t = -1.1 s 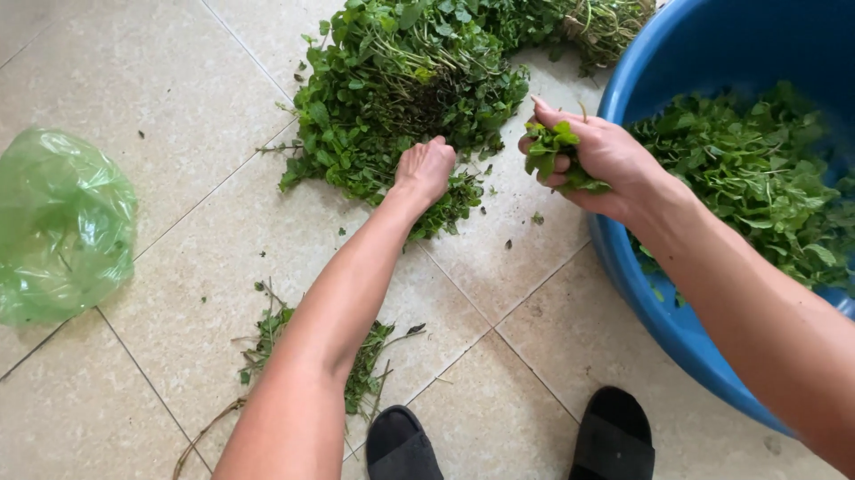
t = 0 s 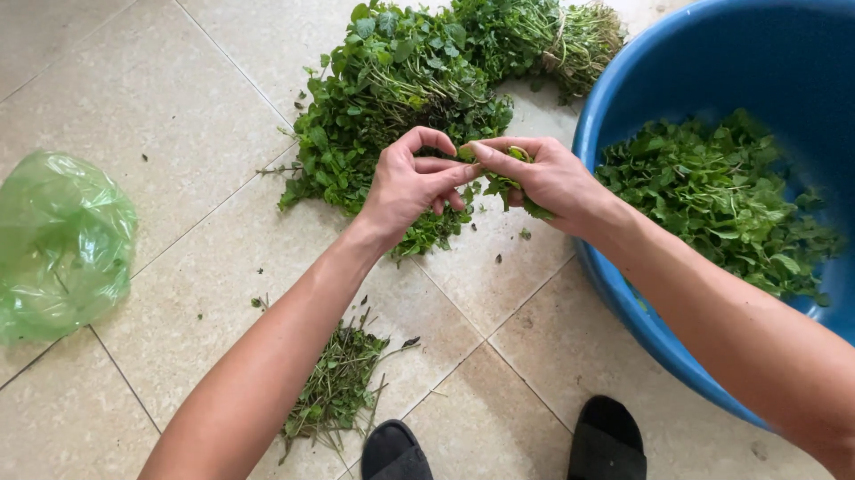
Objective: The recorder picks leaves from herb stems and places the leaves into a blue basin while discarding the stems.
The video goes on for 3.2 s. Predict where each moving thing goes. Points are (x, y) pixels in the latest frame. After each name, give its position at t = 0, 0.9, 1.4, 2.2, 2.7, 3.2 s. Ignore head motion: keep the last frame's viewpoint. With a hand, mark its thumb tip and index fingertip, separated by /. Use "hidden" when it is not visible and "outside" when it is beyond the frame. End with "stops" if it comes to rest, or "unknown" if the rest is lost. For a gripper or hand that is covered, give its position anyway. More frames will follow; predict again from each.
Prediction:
handful of picked herb leaves: (514, 180) (543, 158) (523, 175) (500, 182) (501, 197) (503, 193)
small herb sprig: hidden hidden (457, 151) (457, 155) (452, 168) (455, 156)
left hand: (468, 166)/(452, 150) (462, 193)/(464, 190) (424, 126)/(429, 124) (451, 141)/(451, 139) (439, 146)/(441, 144) (428, 138)/(430, 138)
right hand: (482, 149)/(465, 154) (532, 112)/(528, 133) (495, 139)/(476, 143) (466, 153)/(459, 162) (463, 167)/(460, 168) (464, 169)/(456, 183)

